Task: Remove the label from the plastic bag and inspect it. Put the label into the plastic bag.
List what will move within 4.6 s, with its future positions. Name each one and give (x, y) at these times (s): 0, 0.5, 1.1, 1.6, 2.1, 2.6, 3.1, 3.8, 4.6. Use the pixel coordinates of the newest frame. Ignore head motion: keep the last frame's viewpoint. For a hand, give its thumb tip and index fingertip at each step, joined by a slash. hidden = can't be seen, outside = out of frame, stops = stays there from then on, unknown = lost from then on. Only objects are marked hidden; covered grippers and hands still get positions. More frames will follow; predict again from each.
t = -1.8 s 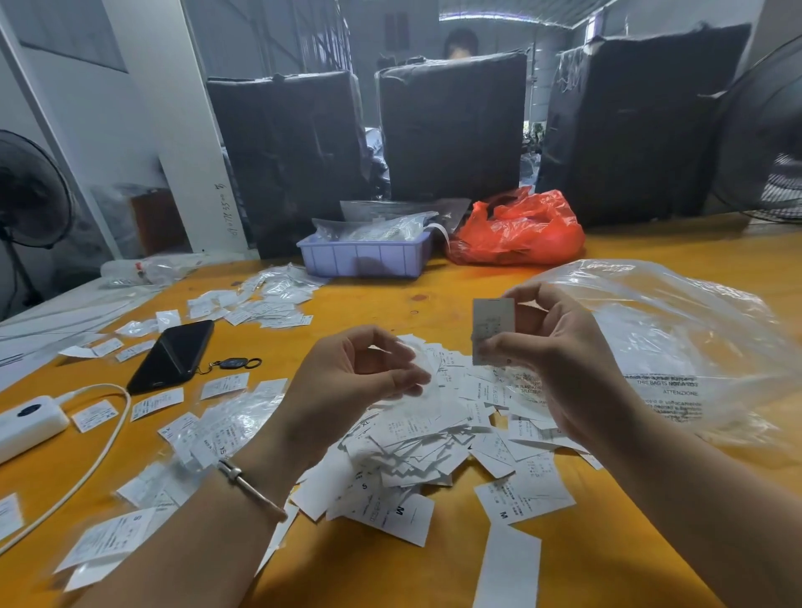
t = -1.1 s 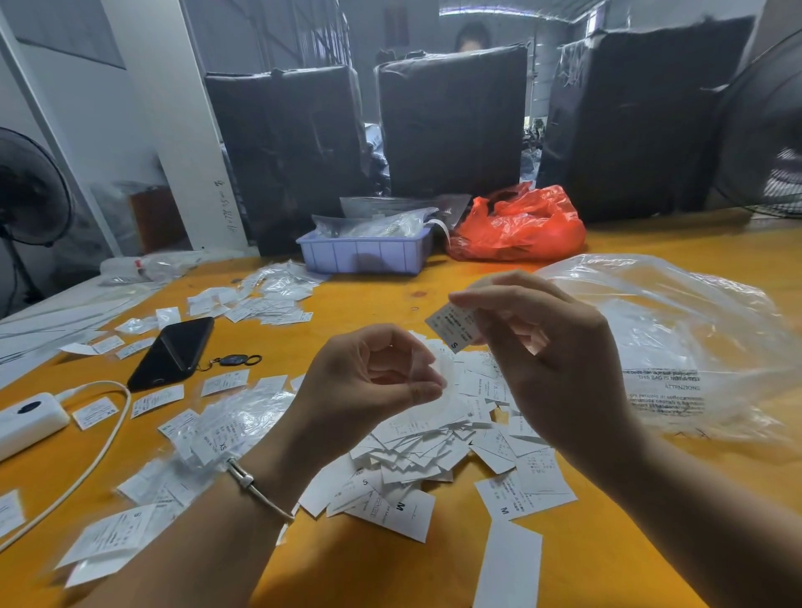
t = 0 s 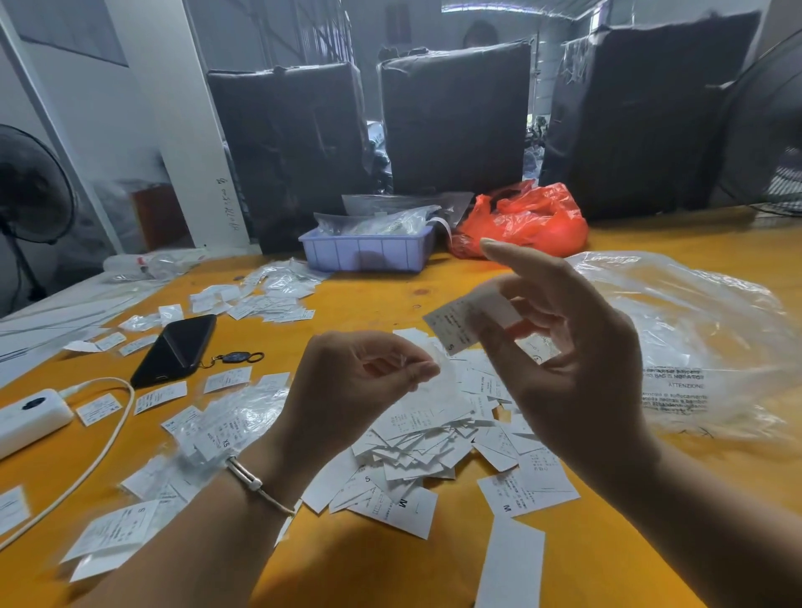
white printed label: (470, 317) (460, 328) (463, 347) (464, 351) (486, 300) (452, 334) (457, 357) (437, 372) (423, 386)
left hand: (441, 368)/(437, 353) (446, 373)/(445, 359) (438, 372)/(438, 356) (435, 368)/(432, 350) (446, 378)/(440, 361) (453, 392)/(449, 371) (455, 387)/(453, 361) (448, 375)/(445, 366) (433, 365)/(430, 350)
right hand: (472, 316)/(488, 248) (463, 323)/(462, 277) (474, 327)/(450, 305) (478, 338)/(444, 336) (490, 302)/(483, 261) (459, 326)/(456, 274) (466, 344)/(444, 314) (457, 339)/(444, 332) (455, 363)/(434, 352)

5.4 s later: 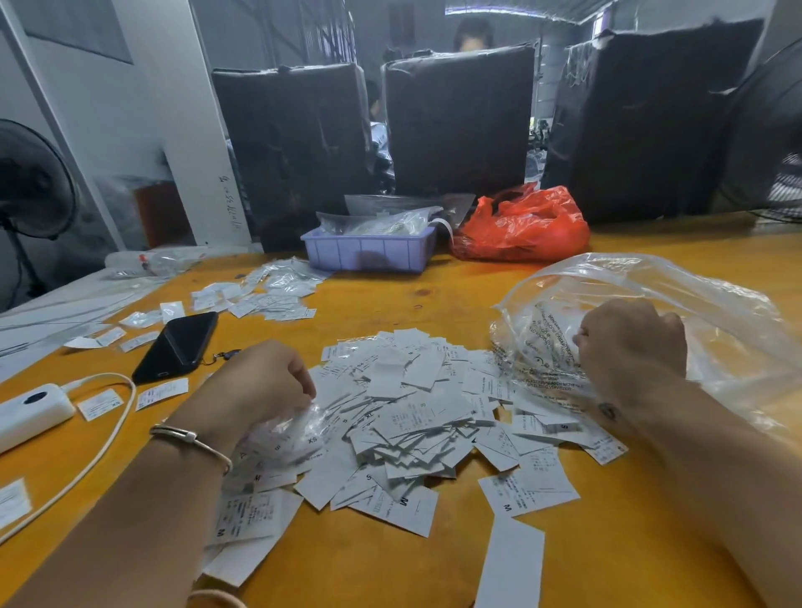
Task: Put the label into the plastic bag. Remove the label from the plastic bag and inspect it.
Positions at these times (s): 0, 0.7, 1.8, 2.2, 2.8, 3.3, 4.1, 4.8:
white printed label: hidden hidden (418, 387) (474, 353) (433, 371) (460, 379) (486, 322) (483, 329)
small clear plastic bag: hidden (439, 363) (374, 339) (413, 361) (423, 348) (441, 380) (431, 364) (427, 366)
left hand: (309, 395)/(317, 396) (446, 383)/(441, 327) (396, 352)/(391, 314) (399, 369)/(413, 342) (419, 367)/(425, 319) (451, 382)/(444, 383) (435, 374)/(435, 361) (430, 369)/(431, 357)
right hand: (592, 327)/(593, 339) (449, 376)/(438, 375) (439, 401)/(446, 394) (480, 369)/(462, 297) (431, 375)/(427, 361) (450, 371)/(458, 384) (482, 329)/(483, 267) (477, 335)/(471, 282)

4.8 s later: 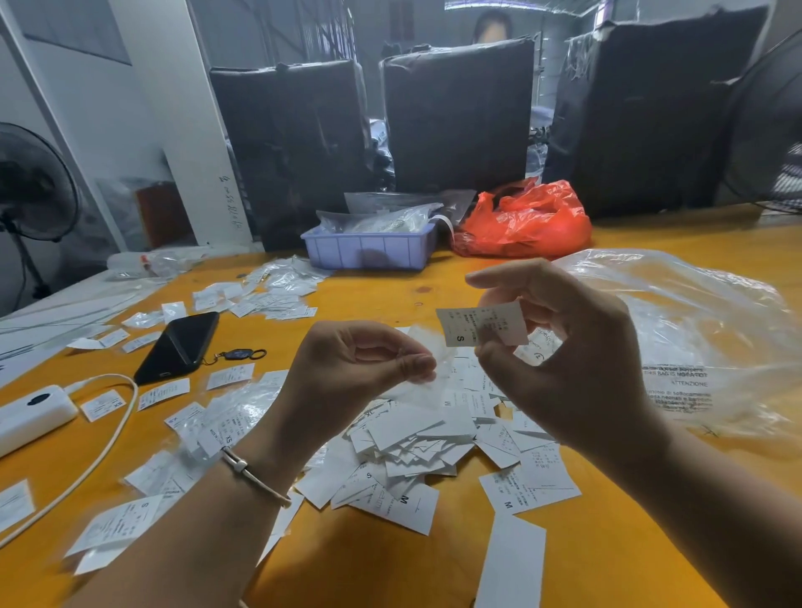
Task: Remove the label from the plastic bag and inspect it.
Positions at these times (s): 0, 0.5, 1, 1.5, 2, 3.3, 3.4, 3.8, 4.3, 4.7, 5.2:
white printed label: (481, 325) (489, 313) (481, 326) (482, 326) (485, 321) (444, 342) (441, 358) (422, 391) (338, 385) (289, 432) hidden
small clear plastic bag: (426, 364) (428, 363) (426, 363) (426, 364) (426, 364) (431, 377) (431, 380) (422, 387) (338, 385) (293, 432) hidden
left hand: (429, 366)/(430, 354) (432, 367)/(430, 355) (434, 366)/(431, 354) (430, 365)/(431, 352) (430, 364)/(431, 349) (441, 360)/(446, 358) (444, 365)/(448, 360) (433, 359)/(437, 359) (354, 354)/(361, 361) (298, 378)/(312, 397) (367, 378)/(377, 379)
right hand: (475, 331)/(468, 277) (484, 319)/(480, 270) (478, 330)/(467, 285) (481, 329)/(466, 286) (480, 325)/(471, 280) (471, 322)/(460, 296) (464, 329)/(450, 316) (436, 343)/(428, 351) (564, 336)/(567, 318) (604, 341)/(599, 340) (618, 347)/(618, 351)

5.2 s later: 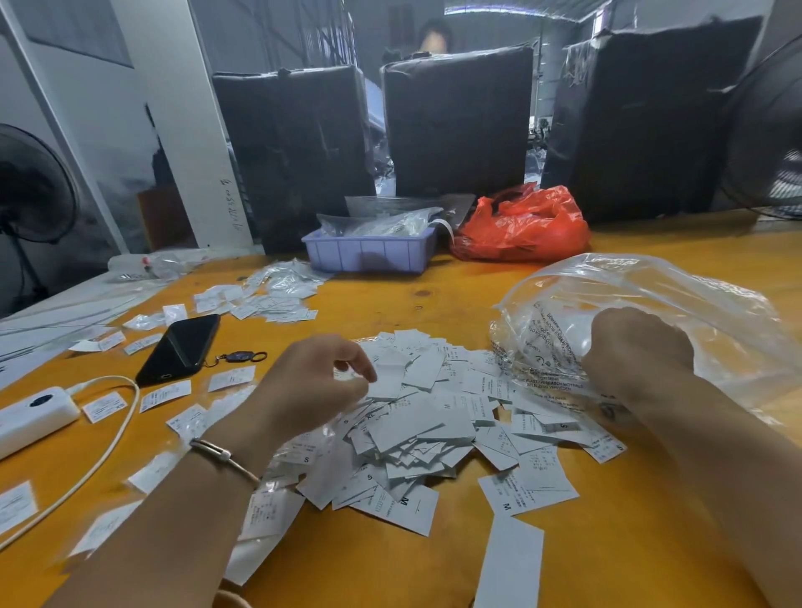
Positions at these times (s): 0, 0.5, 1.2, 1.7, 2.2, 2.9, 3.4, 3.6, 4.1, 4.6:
white printed label: hidden (413, 421) (418, 376) (433, 380) (495, 322) (448, 367) (507, 278) (486, 291) (465, 326) (464, 344)
small clear plastic bag: hidden hidden (465, 352) (448, 352) (414, 351) (427, 358) (432, 369) (434, 367) (435, 373) (434, 383)
left hand: (368, 381)/(378, 382) (419, 436)/(412, 405) (415, 375)/(411, 377) (430, 375)/(433, 379) (412, 351)/(395, 300) (422, 358)/(418, 353) (426, 368)/(428, 364) (426, 368)/(425, 361) (429, 368)/(428, 365) (432, 372)/(435, 372)
right hand: (616, 351)/(615, 355) (585, 332)/(597, 337) (476, 353)/(477, 327) (454, 330)/(443, 358) (504, 306)/(504, 278) (436, 368)/(437, 367) (511, 287)/(517, 235) (488, 299)/(514, 231) (478, 320)/(473, 289) (463, 351)/(460, 319)

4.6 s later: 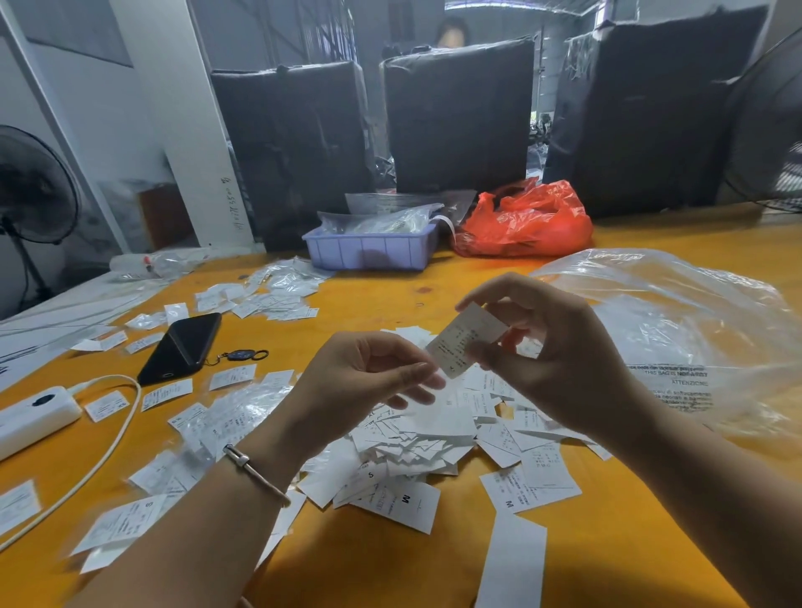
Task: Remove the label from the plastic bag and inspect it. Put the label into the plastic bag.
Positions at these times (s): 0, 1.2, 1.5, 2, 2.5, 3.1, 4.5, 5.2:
white printed label: (465, 340) (416, 375) (405, 384) (302, 405) hidden hidden hidden hidden
small clear plastic bag: (435, 380) (417, 372) (405, 381) (304, 408) hidden hidden hidden hidden
white printed label: hidden hidden hidden hidden hidden hidden (451, 353) (456, 371)
small clear plastic bag: hidden hidden hidden hidden hidden (452, 343) (399, 361) (404, 373)
left hand: (432, 368)/(436, 368) (427, 352)/(433, 344) (426, 350)/(427, 344) (335, 371)/(333, 384) (320, 378)/(329, 378) (418, 372)/(417, 345) (394, 357)/(400, 364) (405, 375)/(407, 377)
right hand: (464, 347)/(461, 315) (454, 345)/(432, 324) (447, 344)/(434, 327) (565, 335)/(577, 309) (588, 308)/(595, 328) (478, 339)/(467, 338) (472, 350)/(466, 355) (454, 376)/(469, 372)

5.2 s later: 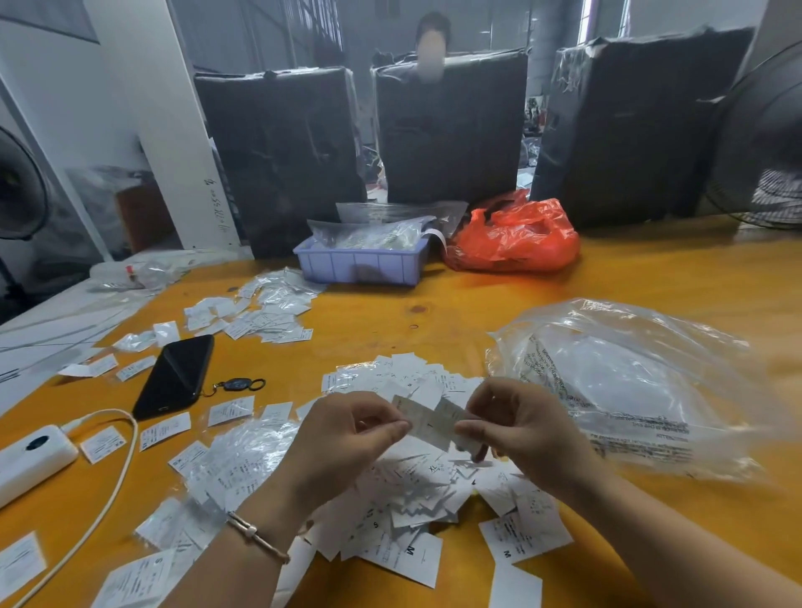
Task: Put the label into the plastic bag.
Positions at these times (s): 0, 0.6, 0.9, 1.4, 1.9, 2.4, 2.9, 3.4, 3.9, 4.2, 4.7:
white printed label: (456, 424) (464, 389) (464, 382) (474, 375) (458, 401) (502, 350) (471, 394) (457, 391) (454, 408) (494, 358) (455, 399)
small clear plastic bag: (406, 422) (414, 419) (418, 434) (427, 437) (428, 439) (430, 424) (422, 411) (427, 411) (440, 430) (433, 433) (436, 437)
left hand: (407, 424)/(409, 428) (408, 414)/(410, 418) (420, 422)/(418, 422) (430, 424)/(426, 421) (433, 426)/(432, 423) (426, 415)/(429, 410) (416, 411)/(427, 396) (415, 398)/(413, 395) (438, 429)/(435, 422) (434, 428)/(434, 417) (446, 439)/(446, 428)
right hand: (455, 429)/(469, 424) (477, 386)/(465, 384) (478, 387)/(469, 376) (485, 383)/(485, 374) (468, 400)/(469, 402) (511, 356)/(515, 360) (484, 390)/(485, 392) (446, 414)/(443, 399) (445, 423)/(446, 429) (499, 374)/(495, 331) (470, 394)/(470, 356)

